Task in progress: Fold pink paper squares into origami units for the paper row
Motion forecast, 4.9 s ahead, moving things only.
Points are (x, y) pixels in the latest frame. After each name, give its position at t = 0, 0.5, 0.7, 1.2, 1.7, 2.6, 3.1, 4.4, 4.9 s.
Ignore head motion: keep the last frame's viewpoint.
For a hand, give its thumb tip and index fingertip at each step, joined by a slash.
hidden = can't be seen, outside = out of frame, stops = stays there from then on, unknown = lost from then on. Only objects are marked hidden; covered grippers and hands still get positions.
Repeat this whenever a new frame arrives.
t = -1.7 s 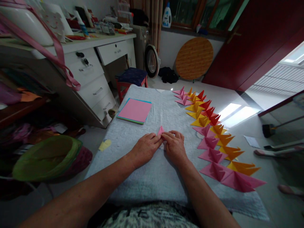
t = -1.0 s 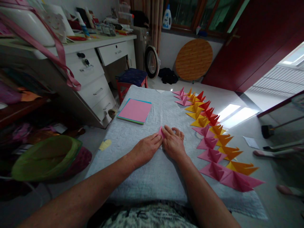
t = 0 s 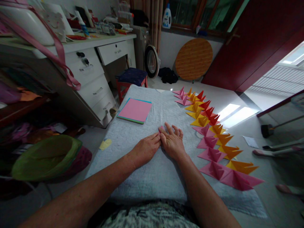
folded pink origami unit: (161, 132) (161, 133) (161, 133) (161, 133) (161, 134) (162, 134) (162, 137) stops
left hand: (159, 145)/(166, 140) (158, 145)/(164, 141) (158, 145)/(164, 140) (157, 144)/(160, 142) (154, 145)/(157, 144) (154, 136)/(159, 138) (158, 135)/(159, 129) (164, 136)/(164, 137) (164, 137)/(165, 139)
right hand: (161, 134)/(159, 129) (161, 134)/(161, 127) (166, 133)/(165, 124) (164, 136)/(162, 138) (166, 137)/(165, 129) (171, 138)/(165, 133) (168, 139)/(164, 142) (166, 136)/(164, 138) (165, 137)/(163, 140)

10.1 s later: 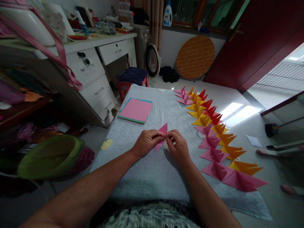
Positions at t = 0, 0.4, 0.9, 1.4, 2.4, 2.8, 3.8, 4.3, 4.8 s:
folded pink origami unit: (161, 136) (162, 136) (162, 136) (162, 136) (162, 136) (163, 135) (159, 142) stops

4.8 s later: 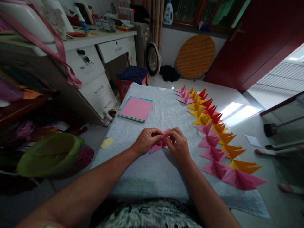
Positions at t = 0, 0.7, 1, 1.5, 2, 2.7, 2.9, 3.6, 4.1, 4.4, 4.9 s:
folded pink origami unit: (160, 142) (160, 142) (160, 143) (160, 143) (160, 144) (161, 143) (161, 143) (162, 140) (159, 140) (160, 147) (166, 138)
left hand: (165, 137)/(165, 138) (165, 138)/(165, 140) (166, 139)/(165, 141) (165, 138)/(165, 140) (166, 139)/(165, 140) (166, 140)/(165, 141) (166, 138)/(165, 140) (162, 135)/(162, 134) (162, 135)/(163, 122) (162, 142)/(159, 117) (159, 129)/(159, 127)
right hand: (167, 137)/(165, 139) (167, 139)/(166, 141) (167, 139)/(168, 141) (166, 140)/(167, 140) (167, 139)/(167, 142) (168, 138)/(168, 137) (167, 138)/(166, 133) (171, 133)/(169, 138) (172, 134)/(168, 129) (164, 142)/(159, 136) (170, 135)/(169, 138)

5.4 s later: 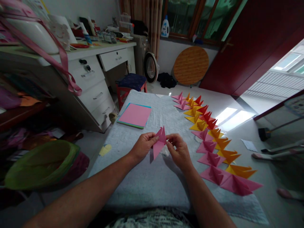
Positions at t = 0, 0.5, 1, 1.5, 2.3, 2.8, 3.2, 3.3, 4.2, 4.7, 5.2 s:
folded pink origami unit: (160, 142) (171, 122) (183, 108) (185, 111) (184, 110) stops
left hand: (163, 137)/(161, 140) (159, 135)/(153, 125) (159, 139)/(156, 129) (160, 140)/(158, 131) (160, 142)/(159, 133) (159, 142)/(159, 134) (160, 141)/(160, 135) (160, 142)/(160, 135) (132, 124)/(132, 119) (137, 128)/(138, 122) (138, 129)/(140, 123)
right hand: (167, 142)/(165, 140) (168, 138)/(169, 125) (174, 116)/(180, 112) (178, 116)/(182, 114) (177, 117)/(182, 114) (177, 117)/(181, 115) (177, 117)/(181, 115) (178, 117)/(182, 114) (148, 130)/(147, 124) (143, 126)/(143, 122) (145, 126)/(144, 123)

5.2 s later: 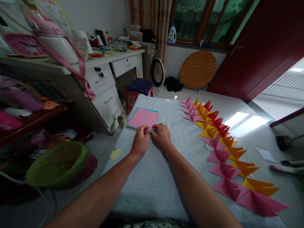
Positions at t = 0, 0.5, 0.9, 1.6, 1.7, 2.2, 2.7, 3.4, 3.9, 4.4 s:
left hand: (147, 134)/(149, 128) (146, 134)/(150, 127) (146, 134)/(150, 128) (145, 135)/(149, 127) (145, 135)/(149, 127) (144, 135)/(149, 127) (143, 133)/(146, 127) (149, 130)/(150, 130) (150, 130)/(151, 131) (146, 127)/(146, 128)
right hand: (153, 131)/(152, 128) (152, 133)/(152, 130) (154, 131)/(152, 132) (151, 133)/(152, 130) (151, 134)/(151, 130) (150, 133)/(151, 131) (154, 136)/(150, 129) (155, 130)/(151, 130) (155, 130)/(151, 130) (161, 128)/(159, 124)

